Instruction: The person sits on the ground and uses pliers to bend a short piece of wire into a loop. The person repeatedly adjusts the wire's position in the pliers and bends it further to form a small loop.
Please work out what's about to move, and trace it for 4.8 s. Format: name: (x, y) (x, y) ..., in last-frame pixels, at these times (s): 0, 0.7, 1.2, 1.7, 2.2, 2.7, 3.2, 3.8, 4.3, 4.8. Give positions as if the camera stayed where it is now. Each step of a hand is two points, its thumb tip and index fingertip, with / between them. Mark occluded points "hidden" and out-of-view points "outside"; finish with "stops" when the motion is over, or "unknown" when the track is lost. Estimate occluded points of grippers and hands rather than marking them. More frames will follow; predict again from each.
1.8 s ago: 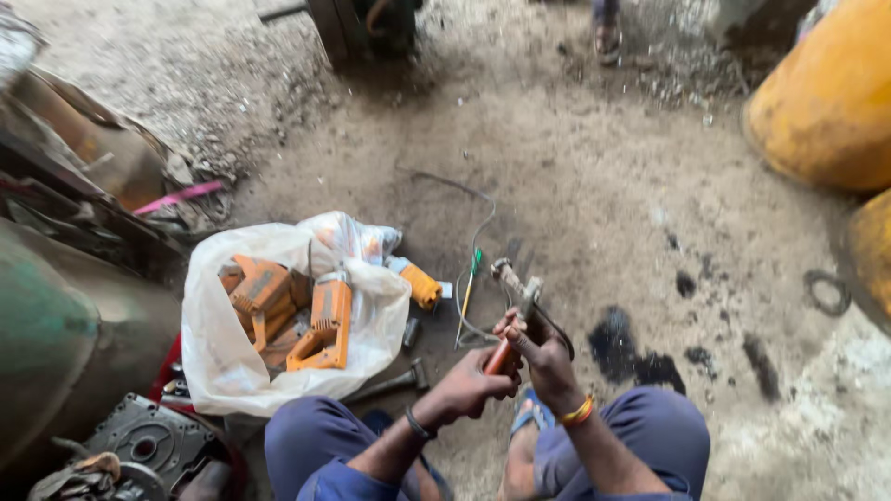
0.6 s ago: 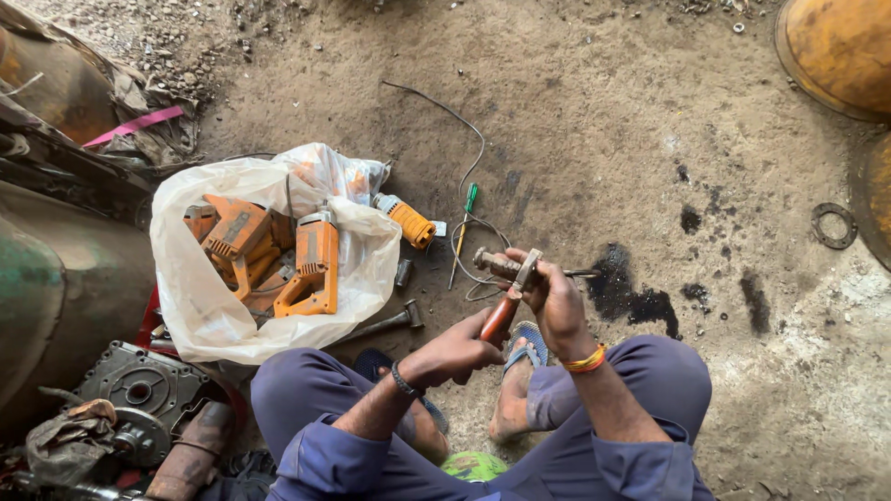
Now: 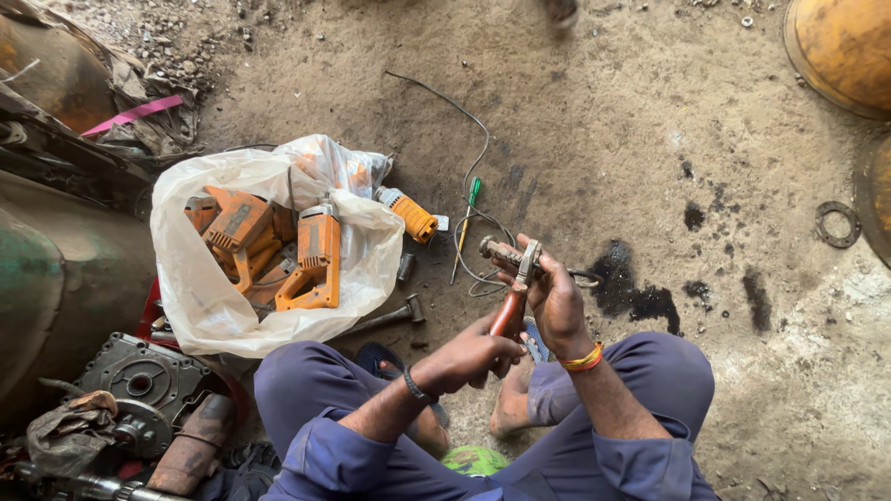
red-handled pliers: (518, 289) (531, 274) (535, 271) (556, 296) (553, 293) (538, 285) (534, 290) (502, 257) (452, 236) (478, 285)
thin grey electrical wire: (464, 245) (472, 248) (468, 245) (489, 241) (484, 250) (494, 247) (485, 241) (535, 240) (506, 260) (571, 247)
small worn plug end: (497, 252) (504, 229) (512, 222) (542, 244) (539, 249) (532, 239) (526, 246) (492, 234) (468, 225) (468, 225)
left hand: (521, 353)/(524, 328) (541, 336)/(532, 337) (563, 333)/(553, 325) (548, 333)/(567, 351) (556, 324)/(563, 352) (550, 313)/(569, 340) (552, 320)/(556, 336) (527, 273)/(530, 287) (472, 245)/(456, 226) (521, 281)/(505, 279)
right hand: (547, 257)/(520, 237) (512, 287)/(517, 295) (520, 278)/(517, 283) (536, 279)/(548, 309) (532, 277)/(550, 304) (538, 307)/(518, 316) (514, 304)/(516, 321) (554, 236)/(527, 244) (556, 226)/(542, 229) (504, 286)/(503, 273)

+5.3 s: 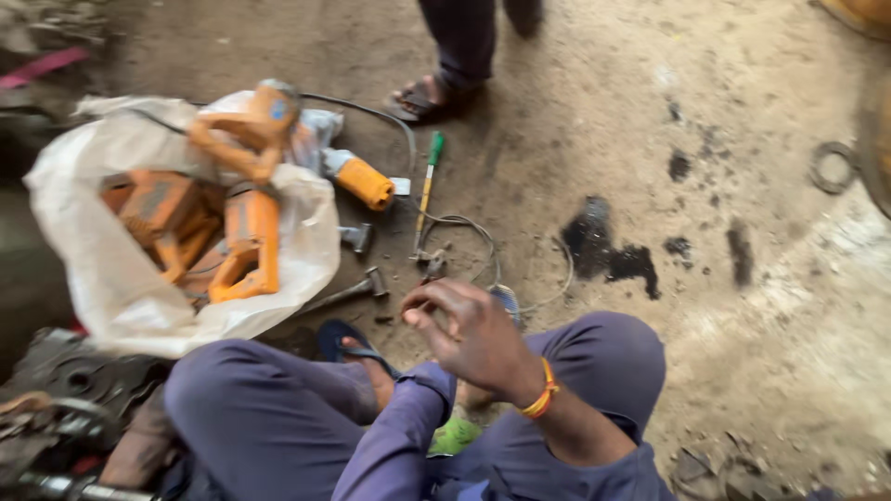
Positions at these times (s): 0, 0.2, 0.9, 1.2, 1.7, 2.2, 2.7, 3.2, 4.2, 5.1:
red-handled pliers: (430, 276) (426, 283) (398, 253) stops
thin grey electrical wire: (490, 250) (474, 274) (395, 331) (372, 354) (429, 342) (445, 349) (364, 368) (359, 409) (334, 354) (310, 331)
left hand: (502, 309)/(493, 309) (484, 293)/(480, 294) (388, 333)/(390, 329) (286, 263)/(275, 239) (401, 313)/(406, 302) (463, 370)/(456, 364) (382, 299)/(378, 289) (384, 286)/(400, 266) (355, 281)/(360, 262) (213, 201)/(253, 203)
right hand: (405, 317)/(408, 305) (415, 322)/(416, 309) (467, 210)/(437, 230) (473, 234)/(441, 239) (581, 255)/(600, 209) (599, 263)/(617, 218) (505, 300)/(492, 280) (424, 327)/(419, 283) (396, 271)/(380, 263) (347, 220)/(351, 215)

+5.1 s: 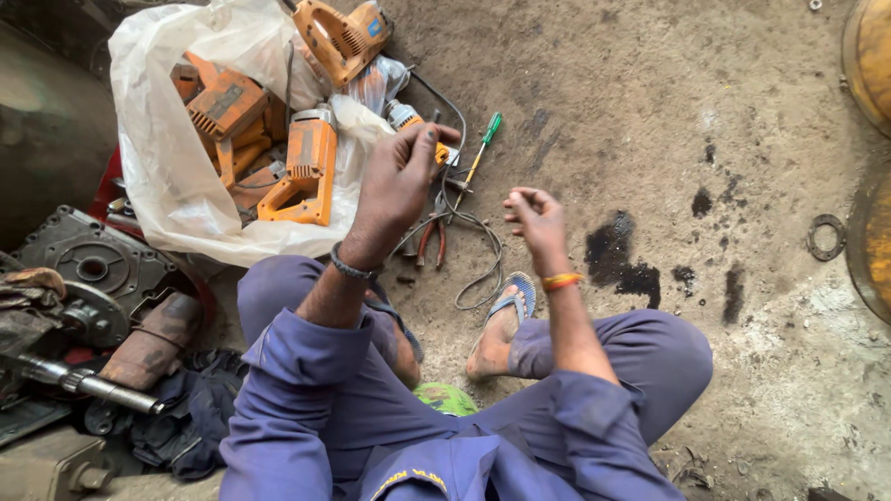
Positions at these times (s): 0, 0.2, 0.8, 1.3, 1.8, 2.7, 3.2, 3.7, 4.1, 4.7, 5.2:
red-handled pliers: (434, 227) (434, 227) (434, 227) (436, 212) (482, 187) (533, 152) (608, 166) (600, 178) (604, 180) (628, 154) (579, 186)
thin grey electrical wire: (480, 264) (460, 216) (506, 157) (511, 157) (464, 230) (503, 243) (442, 165) (471, 211) (479, 212) (462, 210) (440, 202)
left hand: (435, 129)/(458, 140) (392, 100)/(422, 110) (416, 61)/(437, 75) (448, 70)/(464, 87) (414, 69)/(436, 80) (508, 174)/(517, 160) (564, 189)/(563, 203) (494, 121)/(504, 110) (494, 125)/(507, 127) (521, 121)/(537, 123) (515, 159)/(526, 148)
right hand: (506, 177)/(503, 174) (425, 212)/(443, 215) (436, 182)/(455, 183) (436, 181)/(442, 198) (471, 175)/(472, 203) (551, 199)/(553, 173) (579, 181)/(570, 171) (567, 195)/(566, 174) (580, 202)/(568, 221) (593, 172)/(580, 138) (531, 212)/(528, 197)

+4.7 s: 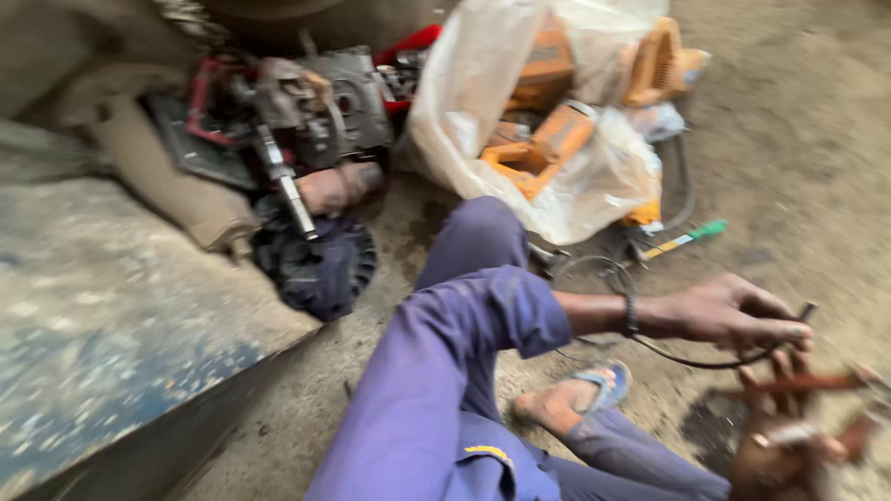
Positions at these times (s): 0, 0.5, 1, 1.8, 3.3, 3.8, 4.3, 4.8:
red-handled pliers: (835, 401) (803, 387) (800, 398) (867, 437) (787, 423) (797, 422) (793, 419) (787, 419)
thin grey electrical wire: (654, 348) (644, 327) (645, 312) (657, 306) (676, 387) (738, 393) (747, 397) (744, 398)
left hand: (828, 336)/(836, 346) (779, 363)/(798, 360) (769, 391)/(776, 396) (776, 361)/(760, 371) (778, 355)/(804, 354) (803, 361)/(814, 366) (797, 363)/(804, 370) (786, 361)/(793, 367)
right hand: (844, 437)/(847, 381) (744, 425)/(748, 404) (731, 410)/(713, 422) (813, 484)/(797, 468) (713, 461)/(755, 401) (757, 442)/(800, 406) (766, 431)/(814, 411) (766, 431)/(800, 411)

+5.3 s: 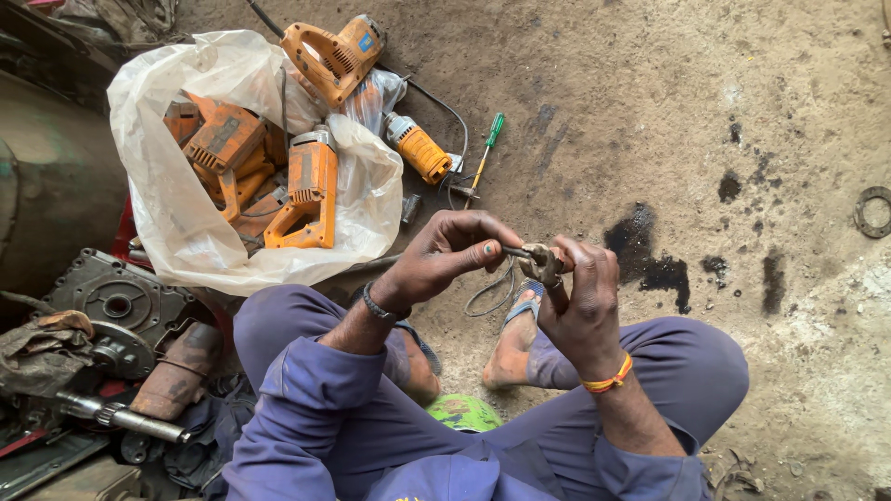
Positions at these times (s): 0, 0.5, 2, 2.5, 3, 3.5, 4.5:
red-handled pliers: (550, 271) (547, 284) (521, 256) (525, 255) (528, 264) (542, 251) (557, 251)
thin grey electrical wire: (494, 288) (494, 292) (450, 227) (456, 223) (475, 287) (437, 222) (433, 242)
left hand: (495, 250)/(514, 245) (491, 256)/(512, 251) (503, 245)/(496, 236) (507, 239)/(501, 236) (507, 234)/(512, 231) (511, 242)/(513, 232) (523, 248)/(507, 248)
right hand: (550, 275)/(562, 249) (547, 290)/(556, 267) (506, 293)/(505, 252) (513, 291)/(518, 245) (524, 293)/(508, 268) (521, 278)/(522, 247) (549, 269)/(556, 240)

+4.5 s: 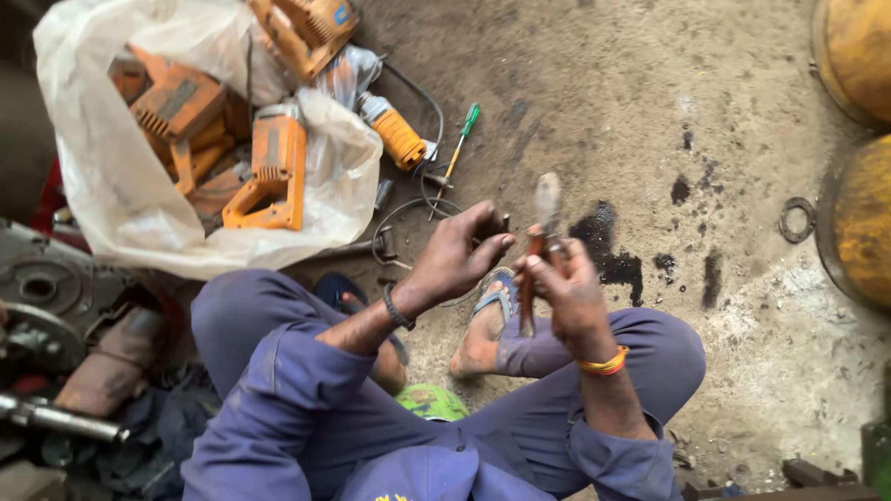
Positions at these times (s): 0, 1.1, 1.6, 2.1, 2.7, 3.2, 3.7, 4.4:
red-handled pliers: (540, 244) (567, 222) (533, 210) (504, 243) (544, 225) (544, 223) (542, 226) (529, 230)
thin grey electrical wire: (418, 230) (484, 170) (471, 177) (491, 169) (473, 162) (477, 163) (480, 165) (467, 170)
left hand: (509, 239)/(494, 238) (343, 100)/(373, 101) (492, 205)/(503, 191) (484, 202)/(496, 184) (509, 224)/(512, 203) (492, 226)/(507, 207) (495, 229)/(506, 209) (502, 232)/(508, 212)
right hand: (533, 261)/(539, 233) (547, 245)/(558, 225) (519, 283)/(520, 282) (516, 289)/(486, 251) (538, 246)/(531, 211) (551, 235)/(544, 198) (545, 239)/(546, 211) (536, 248)/(528, 219)

